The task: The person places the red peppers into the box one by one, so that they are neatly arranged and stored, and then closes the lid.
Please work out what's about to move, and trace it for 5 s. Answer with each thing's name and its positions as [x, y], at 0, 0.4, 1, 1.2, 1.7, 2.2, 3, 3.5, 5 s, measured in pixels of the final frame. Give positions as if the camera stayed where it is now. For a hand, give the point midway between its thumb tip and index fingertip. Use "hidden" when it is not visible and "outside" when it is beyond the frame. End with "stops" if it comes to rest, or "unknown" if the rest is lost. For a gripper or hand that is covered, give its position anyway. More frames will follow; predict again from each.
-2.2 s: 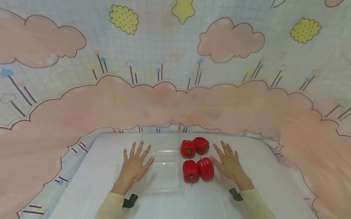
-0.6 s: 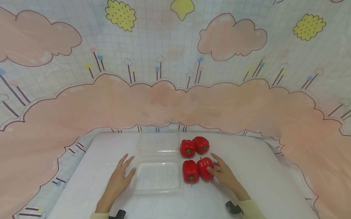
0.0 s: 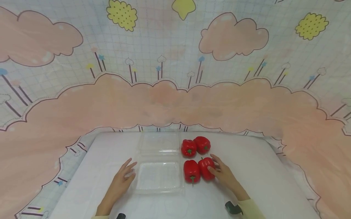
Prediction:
red bell pepper: [207, 168] [207, 169] [211, 161] [210, 160] [206, 158] [199, 158] [184, 161] [177, 163] [153, 166]
right hand: [205, 161] [204, 162] [209, 155] [209, 154] [204, 152] [196, 153] [182, 156] [174, 159] [151, 161]

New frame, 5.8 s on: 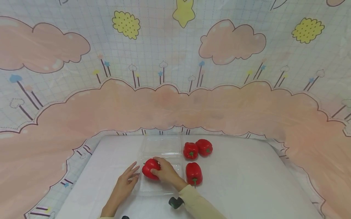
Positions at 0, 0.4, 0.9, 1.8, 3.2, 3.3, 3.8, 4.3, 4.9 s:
right hand: [149, 165] [147, 165] [149, 164] [151, 156] [180, 159] [182, 160] [189, 164] [191, 169] [190, 175]

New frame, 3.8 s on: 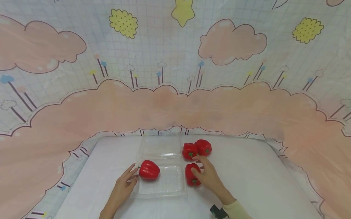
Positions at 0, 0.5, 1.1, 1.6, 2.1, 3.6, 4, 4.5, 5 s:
red bell pepper: [192, 175] [192, 175] [193, 174] [193, 174] [193, 174] [199, 162] [197, 161] [191, 162] [185, 163]
right hand: [188, 165] [190, 170] [189, 176] [189, 174] [188, 174] [196, 165] [195, 163] [189, 163] [182, 164]

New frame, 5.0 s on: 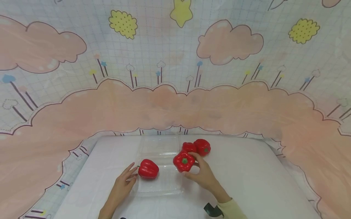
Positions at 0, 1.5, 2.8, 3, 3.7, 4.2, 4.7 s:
red bell pepper: [184, 162] [170, 171] [161, 179] [160, 180] stops
right hand: [181, 163] [166, 169] [157, 178] stops

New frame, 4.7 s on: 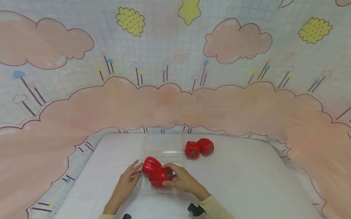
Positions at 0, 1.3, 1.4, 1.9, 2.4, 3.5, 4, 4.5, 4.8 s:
red bell pepper: [161, 178] [159, 179] [157, 179] [155, 180] stops
right hand: [158, 176] [156, 178] [156, 178] [154, 178] [153, 178] [160, 166] [169, 158] [180, 155] [186, 153]

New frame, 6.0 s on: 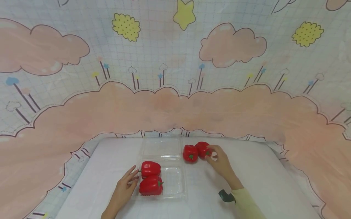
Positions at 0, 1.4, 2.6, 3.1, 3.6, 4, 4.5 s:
red bell pepper: [203, 150] [204, 150] [208, 145] [208, 146] [207, 148] [205, 150] [200, 156]
right hand: [202, 152] [201, 148] [206, 145] [206, 145] [205, 148] [202, 150] [197, 156]

